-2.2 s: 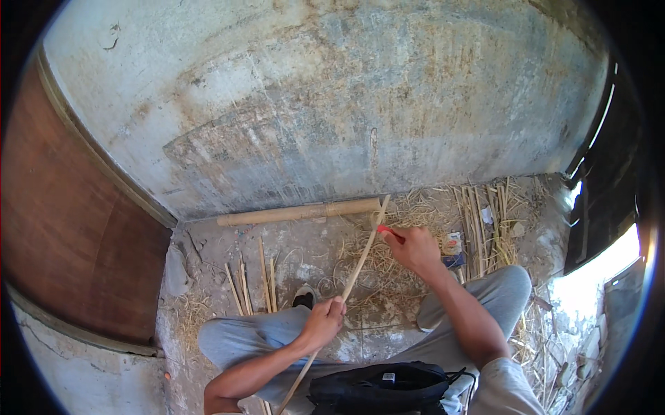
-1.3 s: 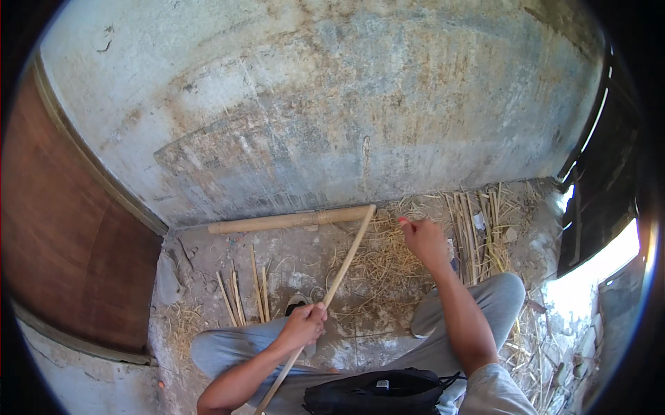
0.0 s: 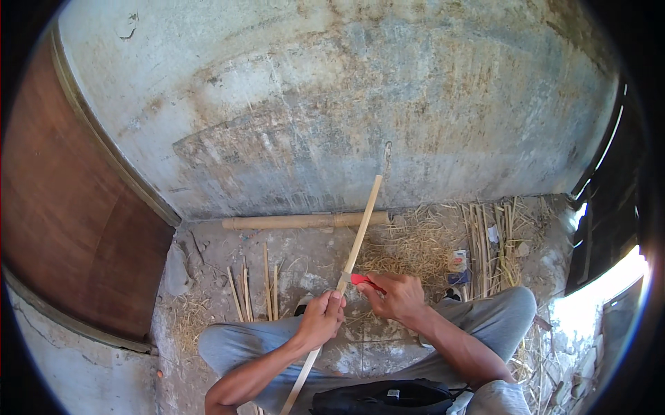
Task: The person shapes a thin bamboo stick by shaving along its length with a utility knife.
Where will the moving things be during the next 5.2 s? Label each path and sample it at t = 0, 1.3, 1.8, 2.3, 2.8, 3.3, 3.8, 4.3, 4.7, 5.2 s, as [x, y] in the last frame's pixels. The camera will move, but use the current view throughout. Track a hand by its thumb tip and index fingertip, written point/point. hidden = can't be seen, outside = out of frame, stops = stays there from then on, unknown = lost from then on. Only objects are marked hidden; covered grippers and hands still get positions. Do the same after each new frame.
thin bamboo stick: [339, 295] [343, 307] [340, 308] [339, 308] [352, 315] [347, 307] [345, 308] [351, 317] stops
red utility knife: [365, 281] [400, 255] [373, 289] [369, 280] [411, 246] [420, 235] [386, 266] [421, 234] [398, 252] [421, 234]
left hand: [340, 293]/[343, 307] [343, 296]/[348, 312] [343, 296]/[347, 310] [341, 296]/[345, 310] [351, 308]/[351, 326] [340, 311]/[340, 327] [339, 307]/[343, 323] [345, 318]/[345, 334] stops
right hand: [363, 288]/[370, 280] [398, 257]/[401, 249] [372, 296]/[379, 292] [368, 284]/[377, 280] [409, 248]/[414, 247] [417, 238]/[420, 234] [384, 272]/[390, 265] [420, 237]/[425, 234] [398, 255]/[400, 249] [420, 236]/[425, 235]

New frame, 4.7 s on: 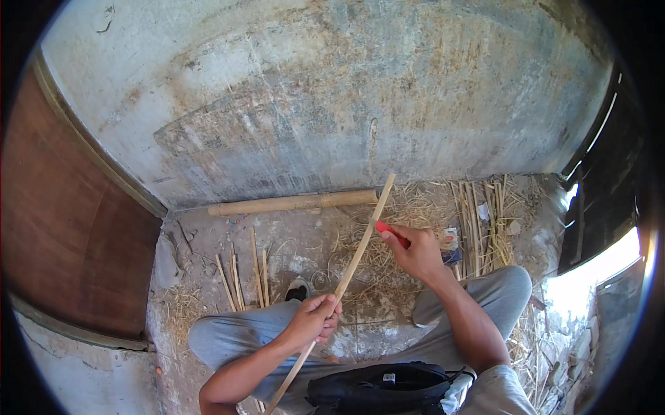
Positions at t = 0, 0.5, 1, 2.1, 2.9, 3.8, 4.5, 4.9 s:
thin bamboo stick: [338, 295] [340, 298] [325, 290] [326, 292] [324, 291] [329, 294] stops
red utility knife: [388, 230] [411, 212] [434, 199] [395, 232] [365, 262] [361, 260] [412, 210] [398, 214]
left hand: [334, 295]/[337, 313] [336, 299]/[336, 316] [322, 288]/[325, 307] [327, 286]/[333, 301] [334, 288]/[330, 277] [337, 293]/[333, 299] [335, 294]/[337, 306] [338, 297]/[338, 307]
right hand: [387, 234]/[389, 227] [409, 214]/[414, 212] [432, 201]/[437, 204] [381, 248]/[385, 236] [366, 272]/[367, 257] [361, 265]/[366, 261] [408, 213]/[414, 214] [398, 219]/[400, 215]

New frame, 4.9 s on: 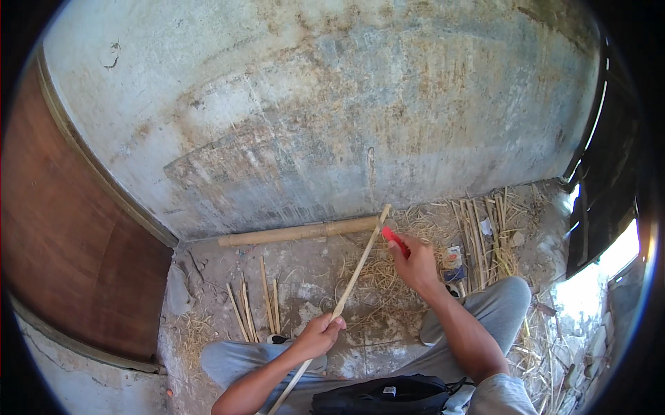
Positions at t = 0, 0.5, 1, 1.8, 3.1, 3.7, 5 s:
red utility knife: [394, 238] [417, 222] [379, 255] [356, 292] [396, 241] [369, 267] [358, 284]
left hand: [341, 318]/[342, 328] [344, 325]/[343, 336] [341, 319]/[346, 332] [338, 309]/[338, 324] [346, 321]/[341, 336] [337, 308]/[336, 323] [338, 302]/[335, 316]
right hand: [394, 243]/[396, 239] [418, 228]/[421, 225] [382, 260]/[383, 254] [353, 298]/[365, 295] [395, 243]/[404, 245] [368, 271]/[375, 271] [355, 289]/[367, 286]

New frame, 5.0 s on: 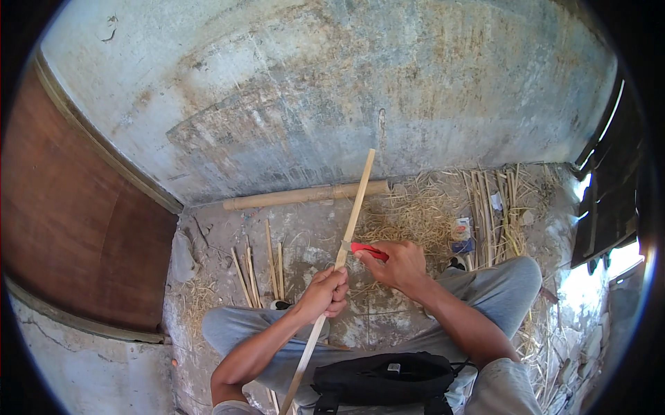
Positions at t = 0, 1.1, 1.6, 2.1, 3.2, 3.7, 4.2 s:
thin bamboo stick: [335, 278] [343, 278] [341, 285] [354, 291] [345, 293] [307, 272] [321, 272]
red utility knife: [366, 250] [385, 224] [382, 226] [399, 214] [388, 219] [446, 187] [417, 186]
left hand: [344, 269]/[340, 283] [350, 275]/[345, 290] [350, 281]/[344, 293] [359, 292]/[353, 302] [351, 297]/[345, 309] [310, 292]/[306, 311] [316, 298]/[310, 314]
right hand: [362, 255]/[375, 253] [379, 229]/[391, 229] [377, 229]/[389, 230] [393, 217]/[401, 220] [384, 222]/[394, 223] [443, 184]/[443, 203] [404, 191]/[408, 202]

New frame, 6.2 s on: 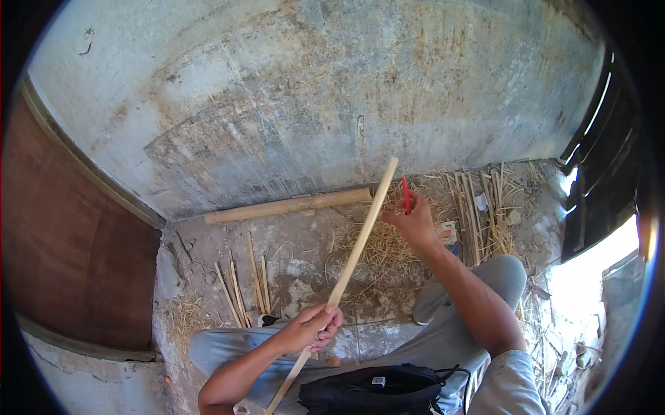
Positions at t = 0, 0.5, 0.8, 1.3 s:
thin bamboo stick: [340, 288] [328, 290] [328, 293] [328, 296]
right hand: [381, 213]/[399, 195] [385, 209]/[390, 204] [384, 211]/[385, 217] [379, 220]/[380, 218]

